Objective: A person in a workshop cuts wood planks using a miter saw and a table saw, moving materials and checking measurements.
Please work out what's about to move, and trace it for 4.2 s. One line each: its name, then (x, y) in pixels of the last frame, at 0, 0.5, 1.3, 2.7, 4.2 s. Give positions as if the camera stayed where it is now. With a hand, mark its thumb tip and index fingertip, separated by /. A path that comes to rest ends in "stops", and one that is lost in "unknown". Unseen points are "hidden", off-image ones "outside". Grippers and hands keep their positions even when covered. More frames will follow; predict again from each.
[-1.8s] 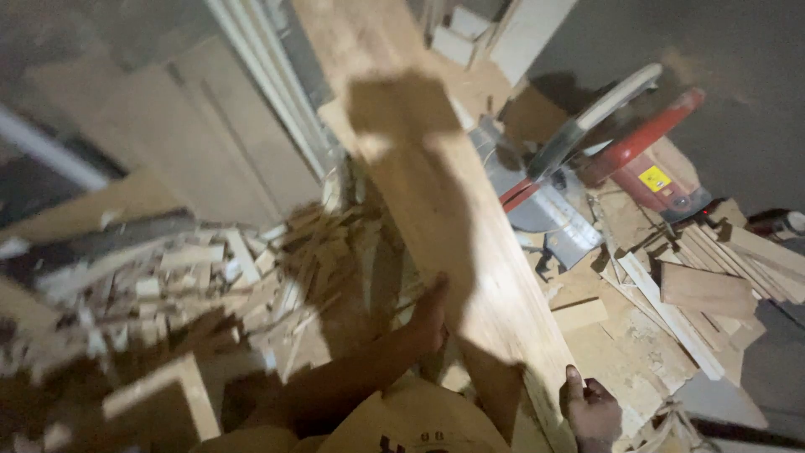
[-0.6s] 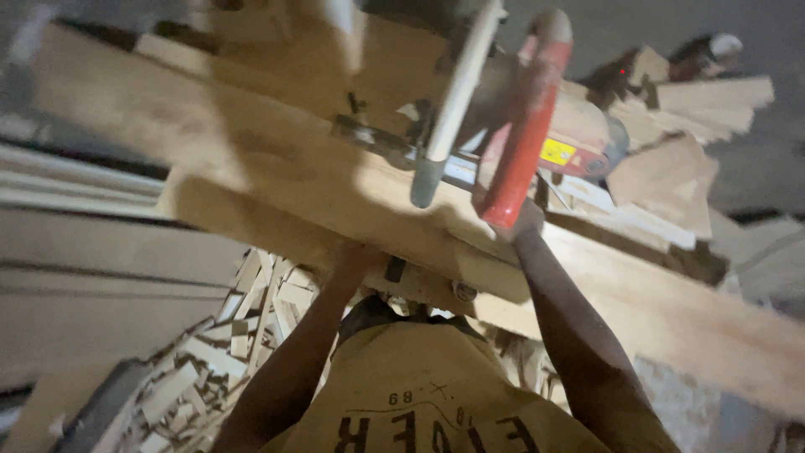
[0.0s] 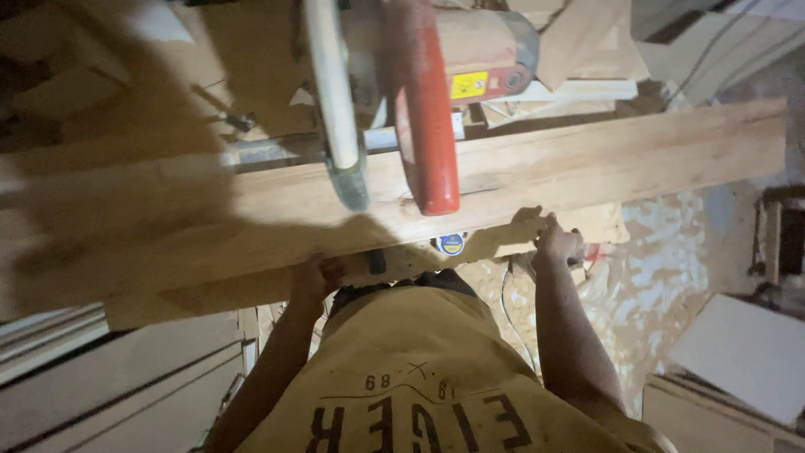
long light wooden plank: (365, 208) (368, 187) (295, 188) (290, 187) (259, 196)
miter saw with red handle: (409, 88) (409, 88) (409, 88) (381, 110) (404, 148)
left hand: (324, 251)/(335, 257) (292, 240)/(300, 245) (294, 246)/(294, 251) (286, 214)/(283, 193) (301, 212)/(293, 191)
right hand: (547, 211)/(570, 228) (500, 204)/(509, 205) (505, 197)/(512, 203) (300, 148)/(356, 40) (371, 253)/(425, 186)

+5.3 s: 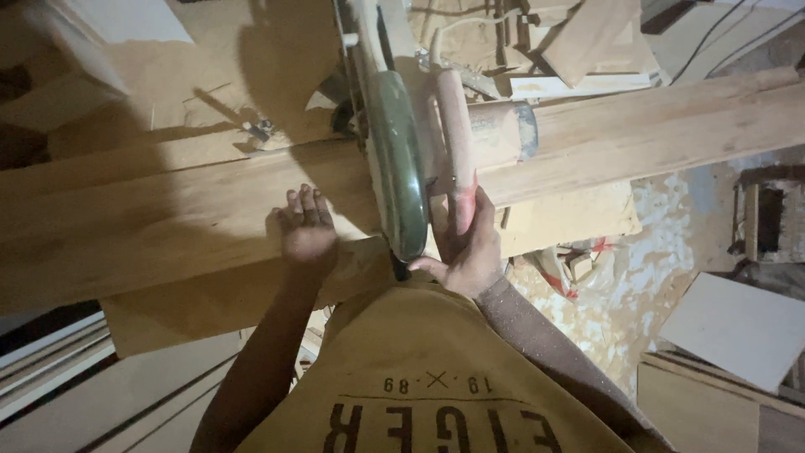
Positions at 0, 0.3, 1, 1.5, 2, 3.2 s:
long light wooden plank: (314, 195) (311, 198) (300, 201) (194, 232) (187, 246) (219, 253)
cut wooden plank with dark knot: hidden hidden hidden (660, 176) (577, 160) (619, 255)
miter saw with red handle: (434, 145) (436, 140) (455, 132) (477, 116) stops
left hand: (327, 216)/(321, 190) (322, 218)/(318, 190) (317, 236)/(315, 196) (321, 235)/(320, 210) (323, 235)/(325, 211) (286, 290)/(299, 268)
right hand: (416, 270)/(476, 186) (414, 265)/(477, 183) (422, 239)/(486, 156) (554, 117)/(554, 68) (524, 193)/(506, 196) (636, 283)/(633, 288)

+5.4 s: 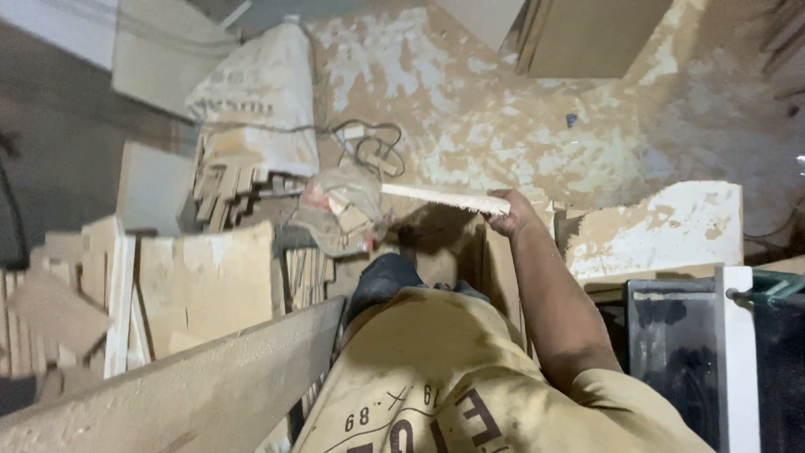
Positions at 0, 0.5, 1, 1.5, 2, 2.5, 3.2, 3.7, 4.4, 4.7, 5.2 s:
cut wooden plank with dark knot: (443, 214) (518, 154) (553, 75) (577, 24) (568, 10) outside outside outside outside outside outside
right hand: (490, 194)/(484, 201) (553, 140)/(535, 143) (608, 52)/(578, 70) (585, 62)/(575, 65) (573, 37)/(570, 41) outside outside outside outside outside outside

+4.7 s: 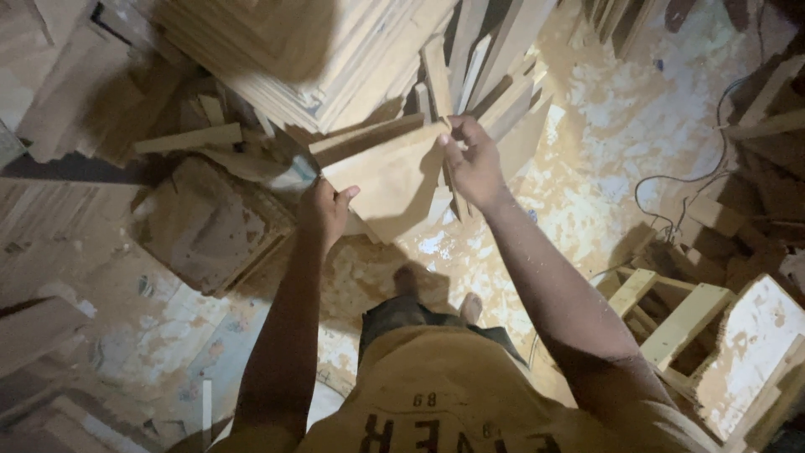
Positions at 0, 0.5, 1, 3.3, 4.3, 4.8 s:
left hand: (352, 188)/(337, 190) (345, 175)/(329, 181) (345, 167)/(328, 174) (564, 326)/(575, 331) (707, 373)/(692, 356) (673, 351)/(668, 335)
right hand: (444, 132)/(441, 122) (442, 124)/(443, 118) (440, 117)/(440, 121) outside/(584, 452) unknown

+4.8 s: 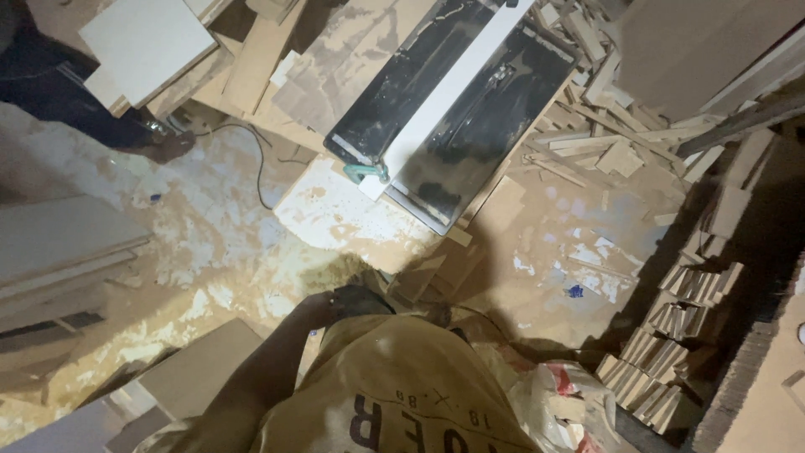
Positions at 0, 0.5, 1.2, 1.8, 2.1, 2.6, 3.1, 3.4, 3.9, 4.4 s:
white paper with handwritten notes: hidden (451, 413) (421, 382) outside outside outside (369, 377) (363, 358) (381, 385) (430, 425)
left hand: (348, 311)/(342, 299) (312, 273)/(312, 269) (421, 336)/(426, 335) (475, 431)/(490, 420) outside/(468, 444) outside/(470, 433) (341, 338)/(366, 317) (296, 293)/(326, 283) (202, 408)/(242, 429) (268, 322)/(294, 312)

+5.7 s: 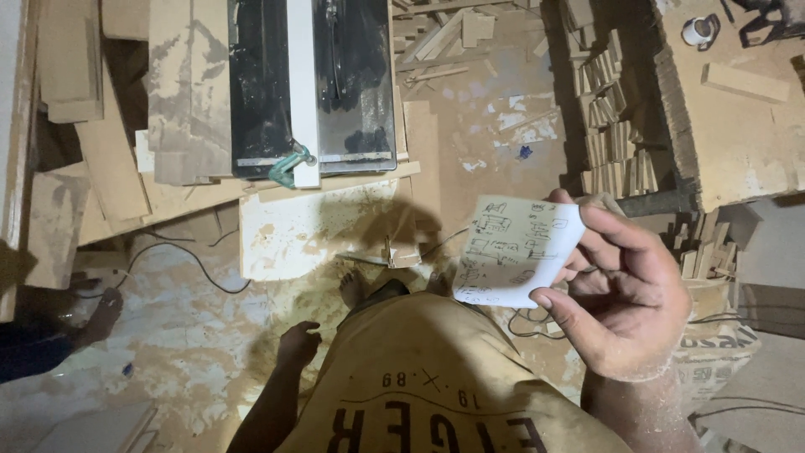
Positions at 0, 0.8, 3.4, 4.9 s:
white paper with handwritten notes: (516, 252) (532, 243) hidden hidden
left hand: (321, 333)/(320, 328) (320, 322)/(322, 316) (299, 206)/(264, 173) (308, 178)/(295, 172)
right hand: (542, 300)/(589, 217) (553, 296)/(612, 212) (510, 374)/(514, 379) (269, 152)/(278, 148)

